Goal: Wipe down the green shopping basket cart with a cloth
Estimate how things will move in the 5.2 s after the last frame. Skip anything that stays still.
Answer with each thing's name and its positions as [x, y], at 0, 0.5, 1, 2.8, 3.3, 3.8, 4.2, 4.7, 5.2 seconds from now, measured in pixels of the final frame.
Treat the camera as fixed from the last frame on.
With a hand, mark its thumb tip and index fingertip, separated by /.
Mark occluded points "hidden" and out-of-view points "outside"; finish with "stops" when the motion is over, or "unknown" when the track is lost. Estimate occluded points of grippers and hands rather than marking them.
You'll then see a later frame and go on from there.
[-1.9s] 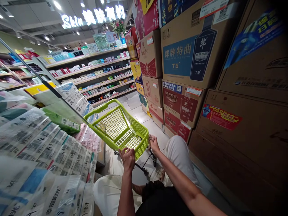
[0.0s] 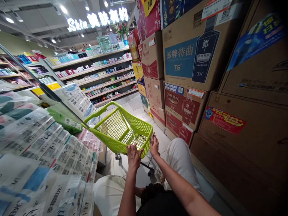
small grayish-pink cloth: [153, 137] [154, 138] [152, 142] [146, 147] [155, 136] [155, 134] [155, 133] [154, 141] [155, 137]
left hand: [142, 149]/[139, 144] [142, 151]/[144, 151] [142, 151]/[144, 150] unknown
right hand: [151, 141]/[152, 136] [152, 143]/[153, 138] [152, 144]/[151, 140] [150, 150]/[146, 143] [155, 139]/[154, 135] [155, 132]/[154, 128] [155, 138]/[156, 132] [154, 143]/[154, 138] [154, 142]/[155, 137]

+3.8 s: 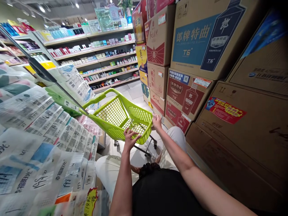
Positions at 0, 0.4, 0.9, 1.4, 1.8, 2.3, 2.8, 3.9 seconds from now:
green shopping basket cart: [121, 118] [121, 117] [122, 116] [120, 116] [117, 118] [115, 121] stops
small grayish-pink cloth: [154, 120] [154, 120] [152, 127] [153, 123] [152, 122] [151, 124] [150, 123] [150, 131]
left hand: [140, 134]/[139, 134] [140, 133]/[139, 134] [142, 130]/[140, 131] [146, 126]/[143, 128] [138, 124]/[135, 126] [138, 124]/[136, 127] [138, 123]/[136, 127] [141, 122]/[138, 125]
right hand: [154, 118]/[153, 114] [153, 124]/[154, 118] [151, 128]/[152, 124] [152, 127]/[153, 123] [151, 126]/[151, 124] [152, 127]/[151, 124] [150, 127]/[150, 123] [149, 132]/[150, 127]

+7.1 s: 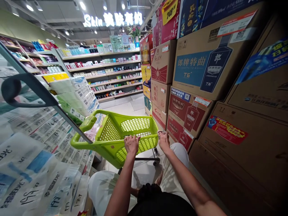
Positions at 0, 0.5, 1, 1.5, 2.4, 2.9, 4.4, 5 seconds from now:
green shopping basket cart: [122, 136] [122, 136] [124, 135] [125, 136] [125, 135] [124, 136] [128, 136] [128, 134]
small grayish-pink cloth: [160, 134] [152, 135] [151, 133] [154, 132] [144, 134] [129, 137] [129, 142] [134, 140]
left hand: [140, 137]/[137, 140] [132, 138]/[131, 141] [128, 138]/[127, 141] [126, 142]/[129, 139] [102, 143]/[98, 137] [101, 145]/[101, 138] [113, 138]/[108, 137] [111, 139]/[107, 136]
right hand: [159, 140]/[156, 136] [156, 138]/[153, 135] [153, 138]/[150, 133] [153, 138]/[152, 133] [145, 140]/[142, 135] [131, 143]/[128, 138] [130, 145]/[127, 142] [137, 143]/[133, 138]

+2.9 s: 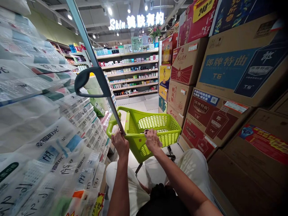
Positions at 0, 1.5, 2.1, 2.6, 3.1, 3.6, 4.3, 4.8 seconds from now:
small grayish-pink cloth: [147, 132] [146, 137] [150, 136] [165, 131] [177, 130] [179, 128] [179, 134] [177, 134]
left hand: [122, 135]/[122, 129] [132, 131]/[128, 129] [131, 131]/[127, 128] [143, 130]/[141, 133] [140, 131]/[140, 133] [141, 132]/[141, 134] [142, 134]/[142, 136] [142, 134]/[142, 136]
right hand: [148, 138]/[145, 133] [147, 140]/[144, 137] [153, 139]/[150, 134] [167, 133]/[164, 127] [177, 133]/[179, 126] [174, 130]/[178, 126] [175, 134]/[175, 131] [172, 134]/[172, 132]

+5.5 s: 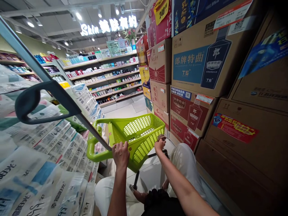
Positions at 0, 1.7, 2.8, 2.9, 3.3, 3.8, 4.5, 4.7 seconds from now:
green shopping basket cart: [130, 139] [130, 137] [130, 136] [129, 136] [129, 135] stops
small grayish-pink cloth: [162, 138] [149, 135] [151, 140] [150, 139] [148, 136] [143, 134] [146, 140] [141, 137]
left hand: [126, 144]/[127, 145] [127, 143]/[127, 143] [116, 145]/[108, 139] [115, 145]/[108, 138] [121, 142]/[118, 143] [124, 143]/[122, 146] stops
right hand: [156, 138]/[156, 136] [146, 142]/[145, 137] [148, 144]/[146, 138] unknown

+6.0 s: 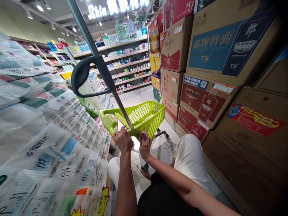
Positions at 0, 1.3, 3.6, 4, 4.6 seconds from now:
green shopping basket cart: [136, 121] [136, 119] [130, 119] stops
small grayish-pink cloth: [144, 136] [148, 130] [147, 117] [141, 115] [144, 110]
left hand: [124, 129]/[127, 125] [127, 129]/[130, 127] [135, 125]/[139, 131] [135, 126]/[140, 132] [138, 125]/[142, 129]
right hand: [141, 139]/[139, 132] [146, 135]/[145, 130] [146, 121]/[144, 116] [143, 115]/[140, 114] [144, 110]/[141, 110]

